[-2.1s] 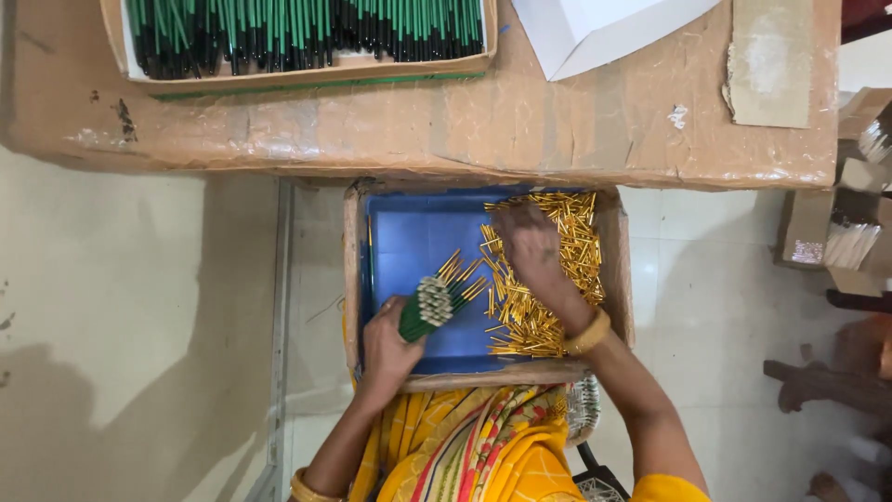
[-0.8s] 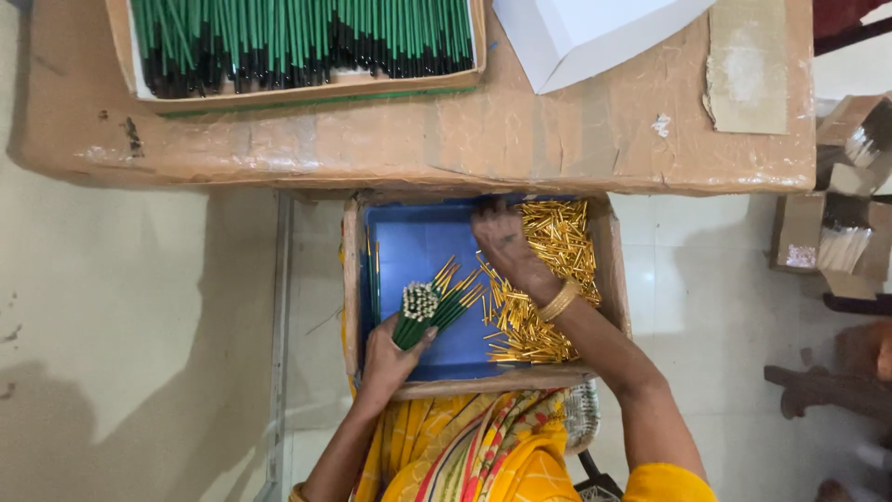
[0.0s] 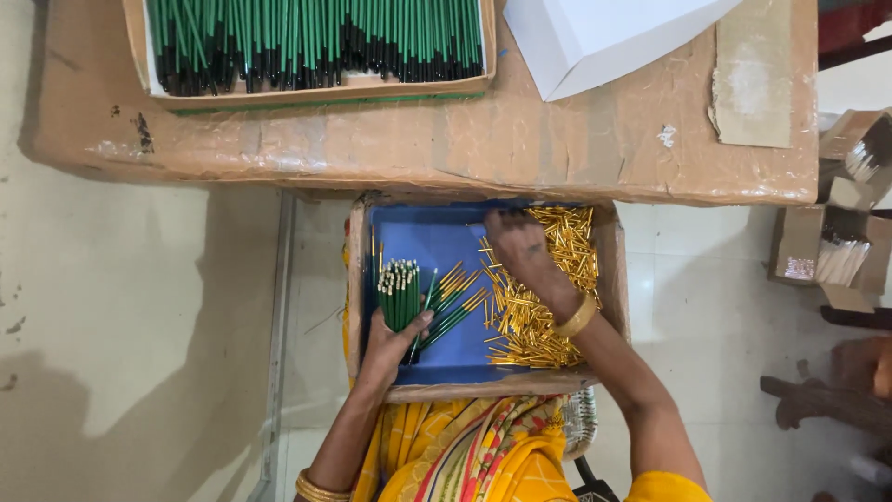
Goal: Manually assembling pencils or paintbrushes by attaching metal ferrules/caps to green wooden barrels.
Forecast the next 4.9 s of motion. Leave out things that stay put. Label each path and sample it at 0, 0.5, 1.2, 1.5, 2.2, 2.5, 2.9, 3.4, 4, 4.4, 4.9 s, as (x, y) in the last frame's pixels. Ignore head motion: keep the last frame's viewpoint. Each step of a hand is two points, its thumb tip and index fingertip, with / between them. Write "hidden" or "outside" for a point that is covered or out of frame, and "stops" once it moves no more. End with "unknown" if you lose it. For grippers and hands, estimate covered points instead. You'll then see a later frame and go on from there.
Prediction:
bundle of green brush handles: (399, 296) (412, 297) (418, 322) (404, 298) (416, 301) (416, 314) (400, 308) (405, 295) (421, 291) (441, 320) (427, 305)
gold ferrule: (477, 226) (477, 274) hidden hidden hidden hidden hidden hidden hidden hidden hidden
gold ferrule: hidden hidden hidden hidden hidden hidden hidden (500, 240) (485, 274) hidden hidden
green brush handle: (428, 298) (457, 299) hidden hidden hidden hidden hidden hidden hidden hidden hidden
left hand: (430, 312)/(423, 302) (441, 314)/(441, 312) (438, 337)/(424, 327) (436, 312)/(433, 303) (444, 316)/(439, 310) (422, 331)/(411, 314) (415, 331)/(407, 325) (438, 313)/(436, 300) (449, 311)/(449, 303) (433, 325)/(430, 295) (426, 325)/(416, 306)
right hand: (501, 227)/(497, 225) (487, 259)/(486, 262) (474, 253)/(480, 240) (477, 236)/(478, 235) (481, 267)/(481, 272) (492, 261)/(484, 245) (484, 254)/(484, 247) (503, 248)/(505, 242) (495, 256)/(494, 262) (494, 276)/(492, 255) (483, 252)/(483, 245)

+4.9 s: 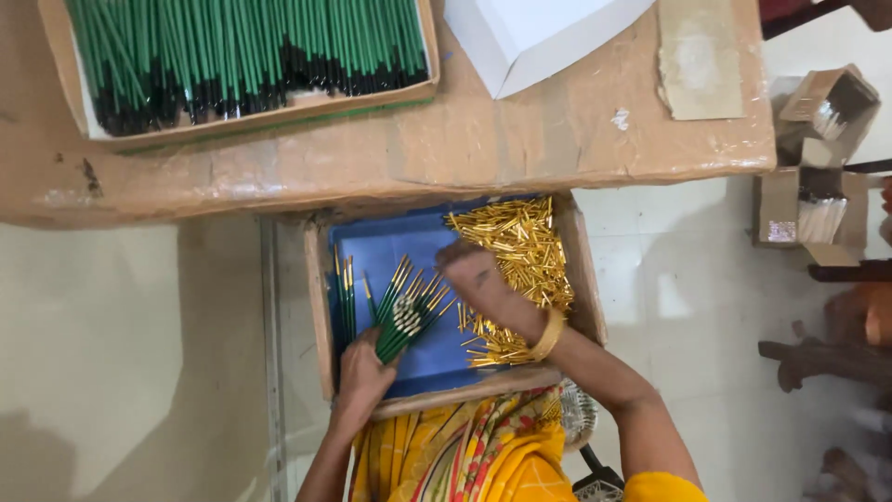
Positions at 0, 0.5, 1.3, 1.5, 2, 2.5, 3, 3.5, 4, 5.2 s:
bundle of green brush handles: (397, 329) (375, 323) (409, 327) (409, 343) (368, 330) (379, 316) (384, 335) (366, 324) (377, 313) (353, 312)
gold ferrule: hidden (454, 259) (463, 300) hidden hidden hidden hidden hidden hidden hidden
left hand: (399, 350)/(387, 331) (409, 337)/(406, 327) (434, 340)/(430, 335) (406, 353)/(395, 327) (397, 349)/(391, 346) (411, 332)/(410, 326) (399, 348)/(382, 333) (401, 339)/(398, 326) (409, 330)/(413, 324) (384, 327)/(381, 314)
right hand: (446, 269)/(445, 262) (458, 269)/(460, 268) (465, 287)/(468, 290) (473, 274)/(469, 260) (450, 258)/(443, 252) (440, 284)/(441, 287) (454, 238)/(453, 227) (461, 253)/(461, 253) (452, 266)/(452, 268) (476, 229)/(477, 230)

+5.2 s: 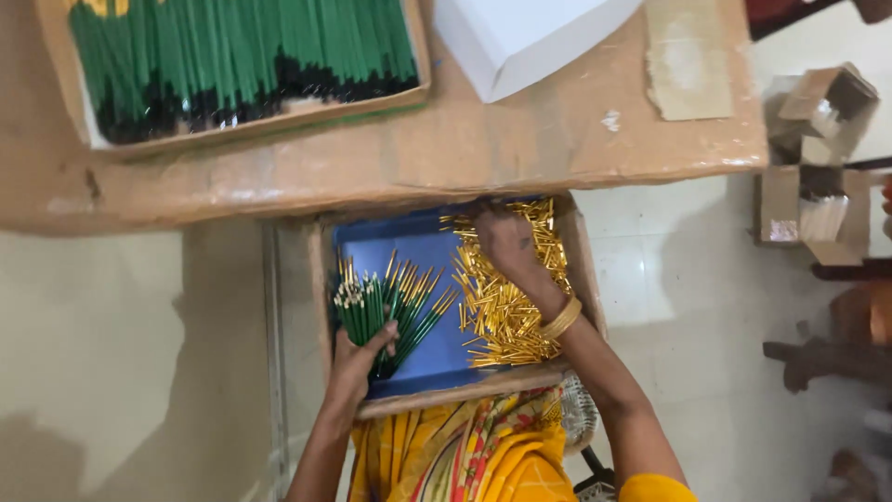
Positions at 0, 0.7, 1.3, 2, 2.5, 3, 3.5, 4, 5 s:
bundle of green brush handles: (362, 311) (373, 305) (396, 328) (378, 307) (383, 311) (386, 335) (358, 320) (381, 314) (384, 321)
gold ferrule: hidden hidden hidden (442, 266) (441, 286) hidden hidden hidden hidden
left hand: (393, 325)/(390, 313) (406, 321)/(408, 313) (399, 338)/(381, 318) (409, 322)/(410, 314) (411, 329)/(416, 322) (404, 337)/(392, 331) (400, 333)/(398, 323) (418, 330)/(418, 320) (396, 338)/(383, 329)
right hand: (483, 229)/(484, 230) (452, 250)/(450, 251) (443, 253)/(439, 242) (447, 255)/(445, 257) (451, 270)/(452, 273) (448, 243)/(448, 234) (436, 242)/(440, 235) (448, 277)/(447, 280) (432, 232)/(439, 237)

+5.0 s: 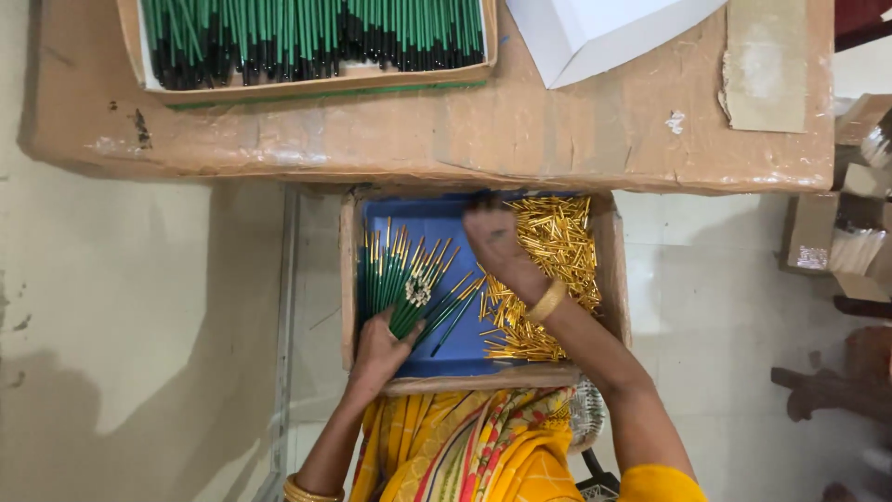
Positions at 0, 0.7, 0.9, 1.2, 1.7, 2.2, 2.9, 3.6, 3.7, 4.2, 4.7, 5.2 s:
bundle of green brush handles: (411, 304) (394, 293) (406, 290) (410, 293) (409, 315) (400, 295) (411, 289) (401, 310) (396, 307) (409, 295) (412, 303) (434, 321)
gold ferrule: hidden (483, 228) (476, 256) (477, 273) hidden hidden hidden hidden hidden hidden hidden hidden
gold ferrule: hidden hidden hidden hidden hidden (485, 214) (479, 272) hidden hidden hidden hidden hidden
gold ferrule: hidden hidden hidden hidden hidden hidden hidden hidden hidden (487, 266) (494, 275) (486, 285)
left hand: (422, 323)/(408, 311) (427, 308)/(426, 299) (435, 305)/(439, 300) (443, 310)/(445, 304) (417, 330)/(408, 304) (432, 316)/(430, 303) (446, 311)/(445, 302) (428, 323)/(426, 319) (429, 321)/(426, 314) (439, 314)/(445, 304) (448, 321)/(449, 309) (447, 327)/(440, 312)
right hand: (468, 221)/(474, 227) (490, 227)/(487, 220) (484, 247)/(484, 244) (490, 255)/(490, 258) (507, 233)/(505, 225) (494, 235)/(492, 219) (487, 263)/(489, 269) (499, 233)/(494, 220) (507, 233)/(500, 221) (499, 259)/(495, 261) (508, 259)/(505, 263) (493, 270)/(492, 277)

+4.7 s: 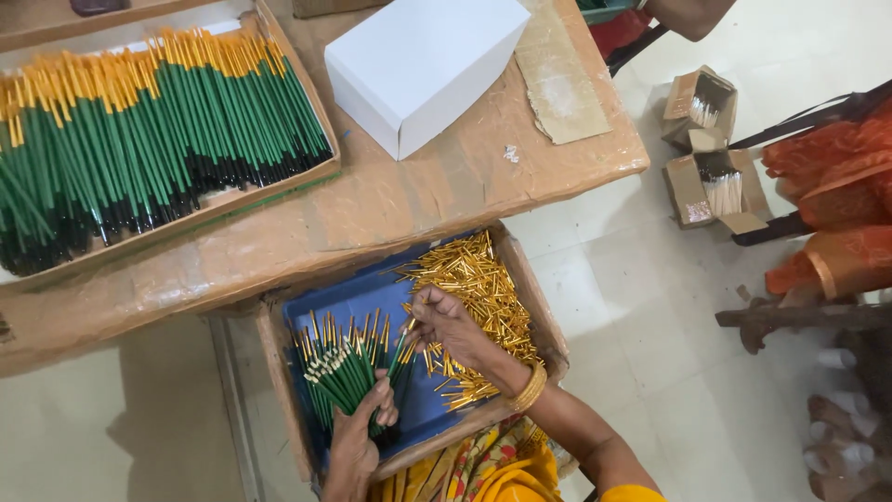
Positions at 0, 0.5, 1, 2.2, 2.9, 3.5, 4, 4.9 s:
bundle of green brush handles: (346, 381) (373, 389) (347, 388) (357, 383) (325, 389) (344, 366) (343, 371) (322, 377)
left hand: (384, 383)/(385, 372) (386, 390)/(376, 378) (370, 398)/(366, 391) (394, 384)/(392, 376) (356, 390)/(355, 382) (375, 370)/(379, 366) (381, 373)/(383, 369) (358, 379)/(360, 366)
right hand: (416, 305)/(417, 310) (408, 321)/(411, 326) (421, 268)/(430, 270) (401, 328)/(405, 331) (392, 283)/(383, 278) (397, 315)/(399, 316) (396, 321)/(400, 323) (386, 301)/(387, 304)

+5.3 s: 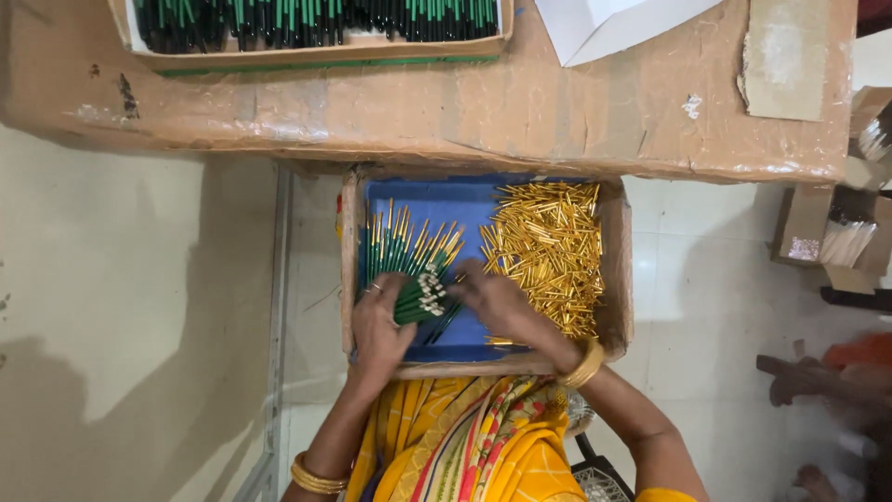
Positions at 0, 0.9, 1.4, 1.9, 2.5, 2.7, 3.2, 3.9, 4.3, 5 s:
bundle of green brush handles: (418, 300) (410, 285) (422, 275) (418, 278) (403, 290) (396, 284) (407, 283) (454, 302) (416, 287) (433, 280)
gold ferrule: hidden (476, 240) (494, 239) (487, 262) (475, 286) (475, 286) (475, 286) hidden hidden hidden
gold ferrule: hidden hidden hidden hidden hidden (461, 229) (480, 257) hidden hidden hidden
green brush handle: hidden hidden (459, 271) (467, 283) (451, 306) (451, 306) (451, 306) hidden hidden hidden
left hand: (413, 310)/(411, 279) (421, 303)/(414, 290) (452, 295)/(454, 287) (455, 300)/(451, 288) (427, 300)/(421, 306) (428, 295)/(431, 288) (440, 298)/(443, 290) (449, 318)/(449, 294) (430, 302)/(420, 286) (462, 301)/(467, 291)
right hand: (447, 286)/(445, 281) (495, 233)/(494, 222) (498, 235)/(494, 235) (498, 240)/(495, 243) (471, 253)/(452, 235) (468, 243)/(459, 226) (495, 238)/(490, 239) (498, 302)/(480, 285) (497, 266)/(491, 254) (508, 248)/(509, 252)

